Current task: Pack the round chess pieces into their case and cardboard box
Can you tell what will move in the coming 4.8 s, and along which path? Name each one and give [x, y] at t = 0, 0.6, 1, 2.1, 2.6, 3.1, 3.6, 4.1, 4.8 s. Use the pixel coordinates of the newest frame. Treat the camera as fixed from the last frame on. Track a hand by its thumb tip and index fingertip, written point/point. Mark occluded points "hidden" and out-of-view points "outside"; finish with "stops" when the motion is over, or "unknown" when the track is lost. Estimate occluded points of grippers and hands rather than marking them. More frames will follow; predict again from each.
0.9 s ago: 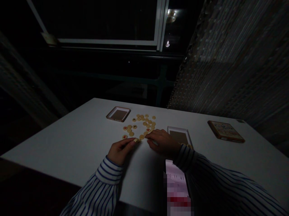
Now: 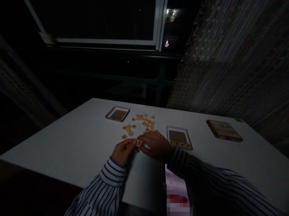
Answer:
round wooden chess piece with red character: [139, 143] [141, 145] [142, 146] [142, 148] hidden hidden hidden hidden [142, 148]
left hand: [137, 141]/[138, 142] [128, 139]/[128, 138] [129, 148]/[127, 144] [131, 151]/[131, 148] [130, 147]/[131, 145] [129, 145]/[131, 144] [131, 146]/[133, 147] [134, 149]/[133, 146] [132, 151]/[131, 150]
right hand: [140, 146]/[138, 141] [142, 149]/[139, 143] [144, 149]/[141, 144] [143, 151]/[141, 146] [141, 148]/[138, 143] [139, 149]/[135, 143] [135, 151]/[133, 145] [136, 152]/[134, 147] [148, 142]/[146, 137]

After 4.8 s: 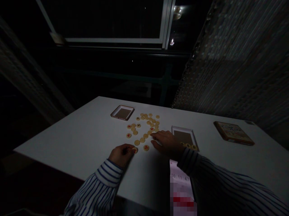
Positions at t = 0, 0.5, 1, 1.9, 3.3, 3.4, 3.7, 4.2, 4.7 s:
round wooden chess piece with dark character: [137, 142] [137, 142] [137, 142] [137, 142] [136, 138] [136, 137] stops
left hand: [136, 150]/[135, 149] [136, 149]/[135, 148] [134, 138]/[133, 138] [135, 140]/[137, 136] [136, 141]/[137, 135] [136, 139]/[136, 133] [136, 137]/[136, 133] [136, 135]/[136, 135] [137, 136]/[136, 137]
right hand: [153, 142]/[151, 136] [155, 142]/[152, 138] [154, 138]/[150, 135] [144, 137]/[141, 136] [145, 136]/[142, 135] [145, 136]/[141, 135] [144, 136]/[141, 134] [142, 137]/[139, 134] [140, 138]/[137, 136]

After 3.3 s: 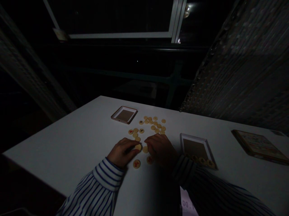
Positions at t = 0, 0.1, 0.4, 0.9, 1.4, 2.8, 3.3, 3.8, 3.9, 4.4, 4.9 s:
left hand: [138, 150]/[140, 143] [138, 149]/[139, 141] [138, 146]/[138, 141] [138, 144]/[138, 143] [139, 145]/[139, 146] [139, 148]/[140, 141] [138, 151]/[139, 144] [137, 150]/[138, 144] [136, 150]/[138, 143] [137, 151]/[138, 142] [138, 149]/[139, 141]
right hand: [149, 145]/[145, 143] [149, 145]/[145, 143] [148, 145]/[144, 142] [146, 146]/[142, 142] [144, 148]/[140, 145] [148, 141]/[145, 139] [147, 148]/[144, 143] [145, 152]/[142, 148] [145, 153]/[143, 148] [146, 152]/[143, 147] [146, 150]/[143, 145]

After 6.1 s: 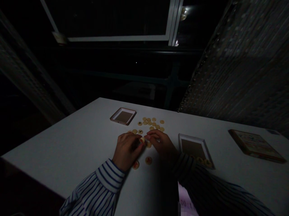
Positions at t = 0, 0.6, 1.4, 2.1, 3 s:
round wooden chess piece: [149, 144] [149, 144] [149, 144] [148, 145] [149, 134]
left hand: [143, 143]/[142, 137] [144, 139]/[146, 135] [144, 139]/[145, 138] [143, 138]/[145, 133] [145, 138]/[147, 131]
right hand: [148, 136]/[147, 135] [155, 132]/[152, 132] [152, 141]/[149, 138] [150, 149]/[146, 144] [151, 135]/[150, 132]

